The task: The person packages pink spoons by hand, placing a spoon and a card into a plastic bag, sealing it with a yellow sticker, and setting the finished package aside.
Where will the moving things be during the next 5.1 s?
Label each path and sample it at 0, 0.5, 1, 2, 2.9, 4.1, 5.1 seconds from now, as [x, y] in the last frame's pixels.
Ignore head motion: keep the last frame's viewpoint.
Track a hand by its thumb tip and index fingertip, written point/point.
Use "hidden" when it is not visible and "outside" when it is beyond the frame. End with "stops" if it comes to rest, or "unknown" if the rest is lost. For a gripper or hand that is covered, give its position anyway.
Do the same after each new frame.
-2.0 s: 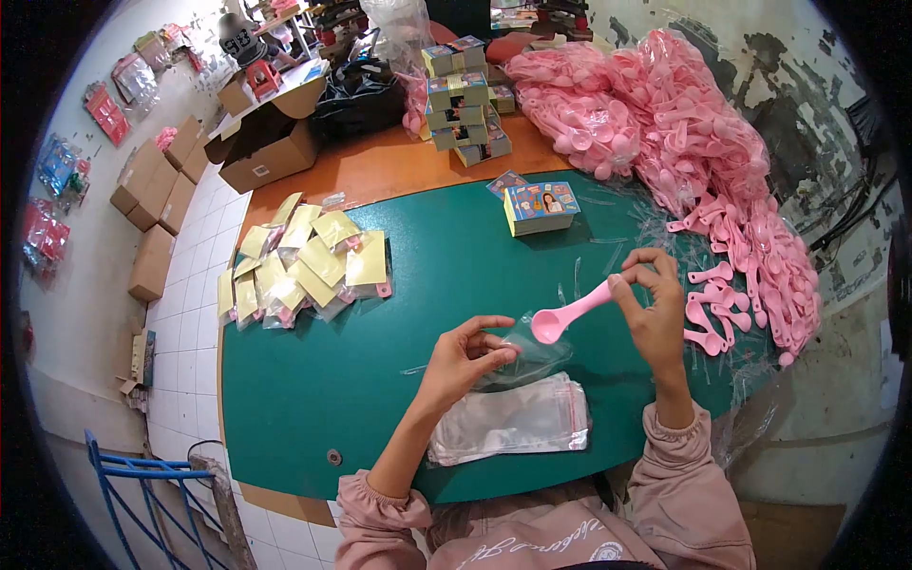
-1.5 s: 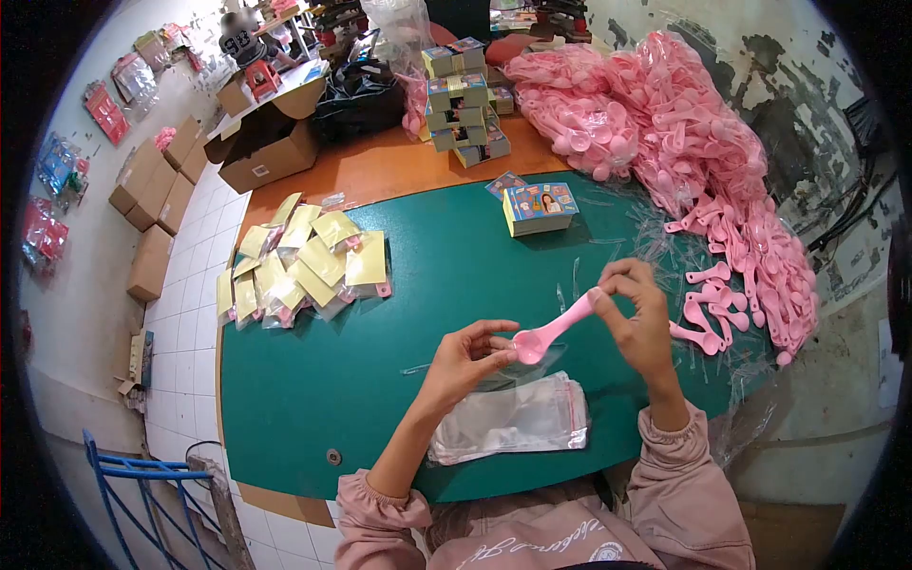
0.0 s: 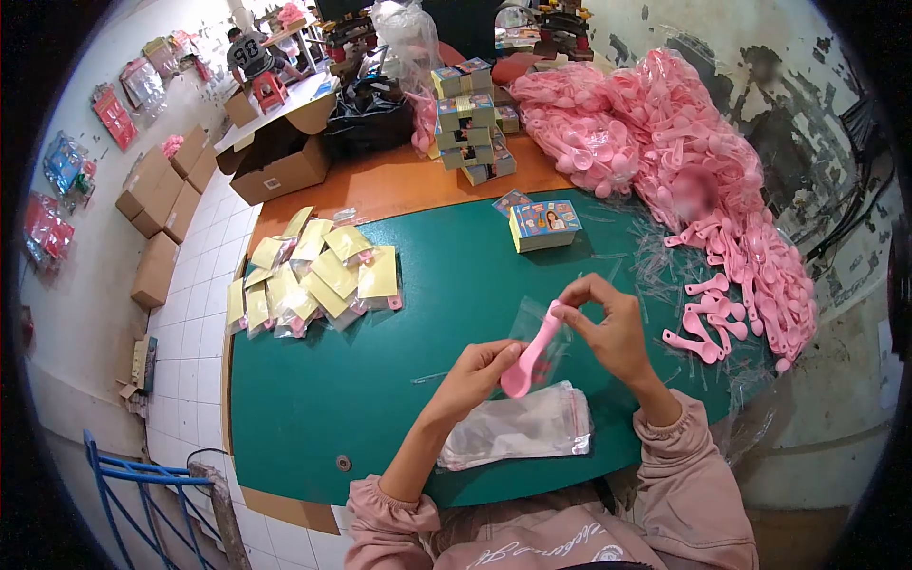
pink plastic spoon: [534, 351] [476, 378] [483, 381] [520, 367] hidden [528, 341] [534, 346]
clear plastic bag: [532, 346] [487, 341] [492, 358] [533, 348] [519, 307] [513, 326] [508, 320]
picture card with yellow back: [544, 219] [545, 216] [535, 310] [529, 340] [517, 290] [511, 305] [507, 314]
left hand: [520, 349]/[536, 353] [470, 317]/[496, 316] [480, 323]/[502, 329] [496, 365]/[495, 319] [504, 357]/[503, 330] [491, 354]/[502, 349] [502, 368]/[493, 365]
right hand: [561, 307]/[564, 298] [560, 209]/[572, 198] [559, 294]/[556, 272] [553, 340]/[564, 334] [533, 371]/[530, 354] [535, 354]/[535, 342] [539, 341]/[546, 339]

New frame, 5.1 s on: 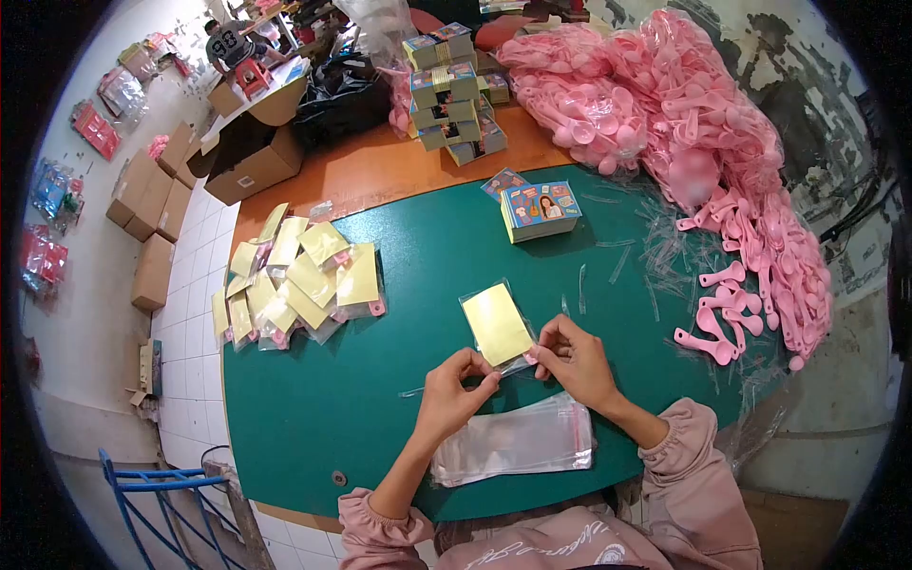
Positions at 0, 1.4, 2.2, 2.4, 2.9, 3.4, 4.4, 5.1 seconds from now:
clear plastic bag: [499, 329] [321, 255] [316, 239] stops
picture card with yellow back: [497, 323] [321, 254] [316, 239] stops
pink plastic spoon: [704, 345] [704, 345] [704, 345] [704, 345] [704, 345] [703, 343] [562, 384] [495, 404]
clear plastic bag: hidden hidden hidden [512, 438] [521, 429] [531, 407] [522, 381] [503, 381]
left hand: [494, 378]/[485, 376] [339, 309]/[333, 290] [516, 427]/[514, 397] [539, 430]/[533, 397] [521, 406]/[515, 391] [522, 398]/[513, 388] [513, 376]/[519, 358] [494, 344]/[519, 348]
right hand: [535, 350]/[543, 347] [453, 437]/[431, 396] [646, 253]/[638, 232] [619, 274]/[622, 244] [725, 344]/[723, 336] [691, 334]/[697, 320] [593, 327]/[604, 315] [541, 334]/[531, 334]

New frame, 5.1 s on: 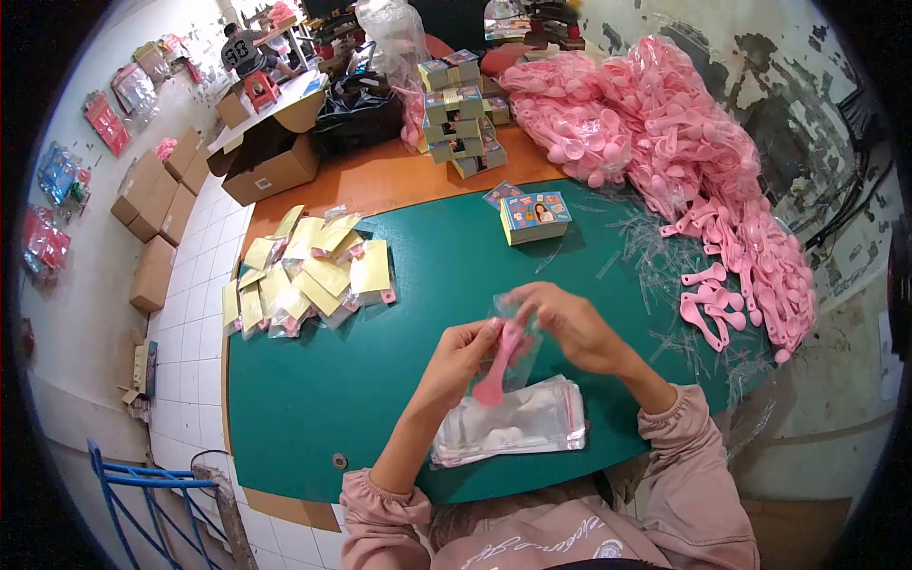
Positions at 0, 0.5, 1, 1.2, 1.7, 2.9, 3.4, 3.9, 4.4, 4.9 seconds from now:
pink plastic spoon: [499, 365] [475, 359] [474, 357] [476, 360] [483, 378] [520, 305] [518, 303] [516, 301] [519, 309] [516, 316]
clear plastic bag: [504, 352] [488, 331] [483, 330] [486, 334] [501, 355] [530, 298] [495, 287] [496, 286] [499, 292] [501, 300]
picture card with yellow back: [537, 211] [536, 208] [551, 254] [533, 264] [525, 331] [529, 292] [493, 273] [494, 272] [497, 280] [495, 283]
left hand: [496, 321]/[517, 329] [467, 298]/[489, 299] [465, 299]/[485, 300] [470, 303]/[491, 305] [501, 327]/[511, 325] [472, 322]/[455, 292] [495, 344]/[477, 316] stops
right hand: [537, 304]/[529, 309] [554, 193]/[564, 182] [568, 236]/[568, 230] [558, 248]/[557, 244] [533, 318]/[534, 304] [543, 302]/[549, 302] [523, 324]/[509, 310] [512, 356]/[508, 342] [513, 366]/[511, 355] [721, 233]/[722, 232]

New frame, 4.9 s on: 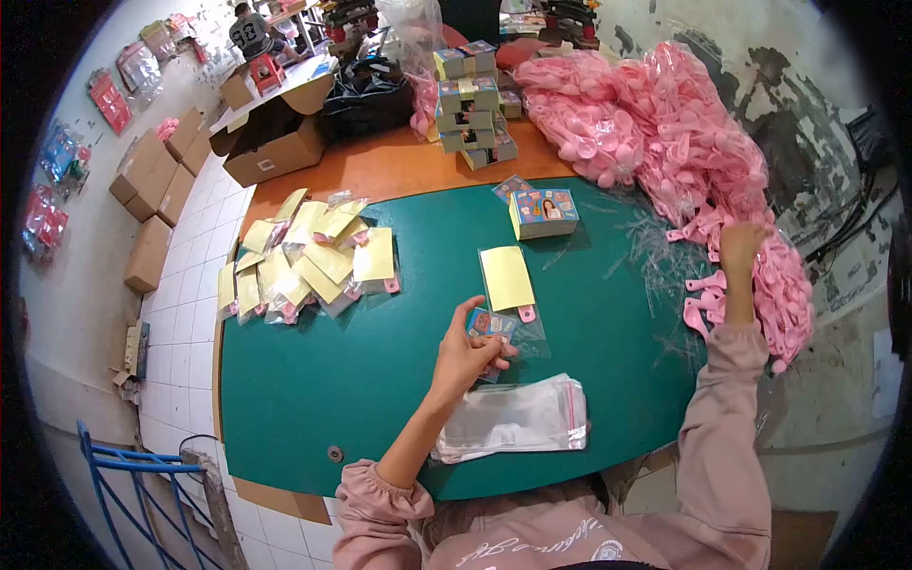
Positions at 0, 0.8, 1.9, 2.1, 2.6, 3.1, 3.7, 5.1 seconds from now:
pink plastic spoon: [526, 312] [519, 304] [517, 320] [518, 320] [514, 327] [513, 330] [392, 295] [392, 295]
clear plastic bag: [510, 295] [501, 290] [492, 295] [490, 295] [484, 303] [482, 308] [364, 280] [364, 280]
picture card with yellow back: [506, 278] [498, 276] [489, 289] [489, 289] [482, 297] [479, 301] [361, 275] [361, 275]
pink plastic spoon: [697, 322] [697, 322] [697, 322] [697, 322] [697, 322] [697, 322] [701, 329] [580, 350]
clear plastic bag: hidden hidden hidden hidden hidden hidden [521, 415] [522, 393]
left hand: [499, 339]/[481, 304] [484, 328]/[480, 309] [480, 323]/[471, 321] [490, 325]/[470, 316] [490, 321]/[464, 301] [475, 315]/[465, 302] [500, 359]/[497, 343] [529, 377]/[524, 342]
right hand: [727, 242]/[728, 240] [535, 318]/[537, 308] [526, 312]/[528, 306] [526, 313]/[518, 294] [525, 319]/[513, 296] [526, 322]/[511, 298] [714, 348]/[719, 338] [623, 327]/[631, 319]

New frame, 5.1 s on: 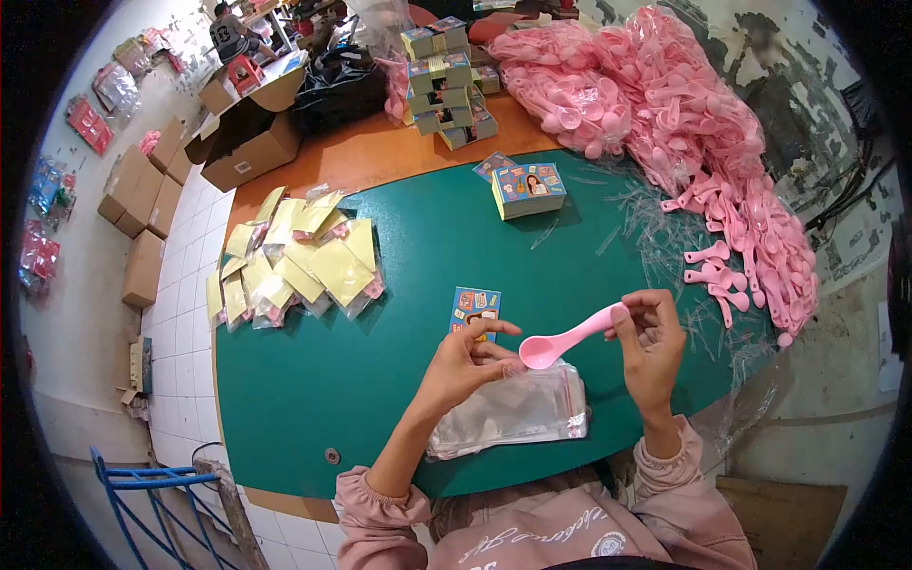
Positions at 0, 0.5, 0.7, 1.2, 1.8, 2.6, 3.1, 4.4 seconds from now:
picture card with yellow back: [475, 315] [475, 315] [475, 315] [475, 315] [484, 343] [482, 346] [478, 350] [522, 315]
pink plastic spoon: [573, 336] [558, 345] [541, 361] [435, 372] [423, 359] [427, 354] [422, 356] [482, 360]
clear plastic bag: [513, 385] [521, 363] [533, 357] [441, 340] [432, 320] [439, 319] [434, 322] [496, 339]
left hand: [520, 367]/[514, 329] [519, 359]/[521, 330] [519, 359]/[528, 353] [432, 303]/[465, 310] [417, 291]/[444, 291] [428, 287]/[453, 291] [423, 290]/[447, 292] [518, 309]/[491, 247]
right hand: [618, 310]/[626, 300] [595, 316]/[606, 308] [571, 319]/[579, 311] [488, 284]/[479, 288] [489, 320]/[484, 297] [486, 328]/[470, 284] [487, 333]/[475, 308] [522, 311]/[518, 290]

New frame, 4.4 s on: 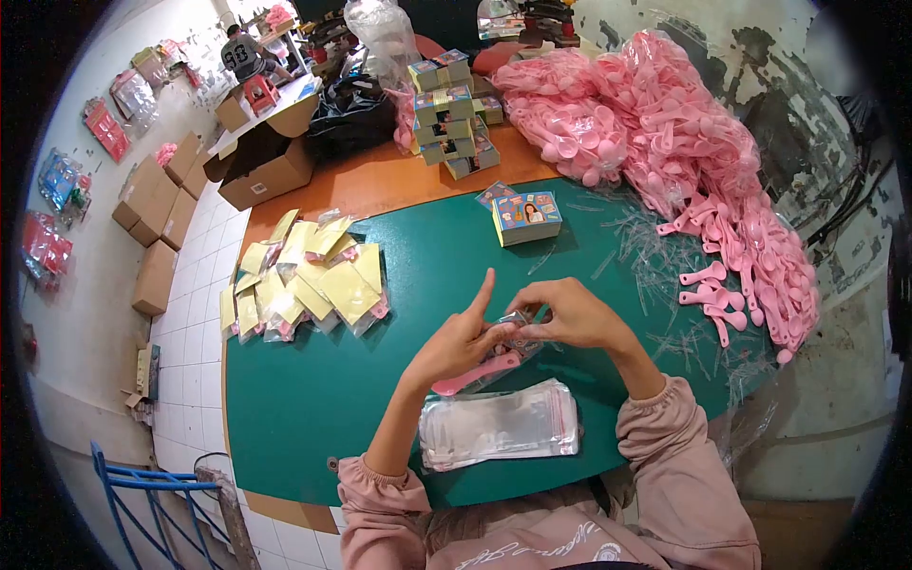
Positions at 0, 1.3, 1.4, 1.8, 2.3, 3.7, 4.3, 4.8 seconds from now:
picture card with yellow back: [510, 333] [480, 295] [479, 295] [480, 304] [477, 302] [488, 301] [404, 262] [327, 259]
pink plastic spoon: [475, 375] hidden hidden hidden [501, 336] [509, 338] [431, 303] [351, 284]
clear plastic bag: [489, 356] [482, 310] [481, 310] [482, 317] [482, 322] [489, 309] [407, 269] [329, 264]
left hand: [511, 329]/[488, 272] [472, 354]/[462, 322] [472, 358]/[462, 325] [481, 358]/[483, 324] [479, 353]/[496, 349] [475, 341]/[468, 339] [394, 312]/[381, 284] [501, 382]/[503, 360]
right hand: [515, 331]/[511, 312] [499, 377]/[494, 358] [488, 381]/[487, 362] [497, 381]/[499, 366] [639, 257]/[633, 230] [512, 335]/[522, 328] [712, 299]/[715, 312] [751, 257]/[739, 236]

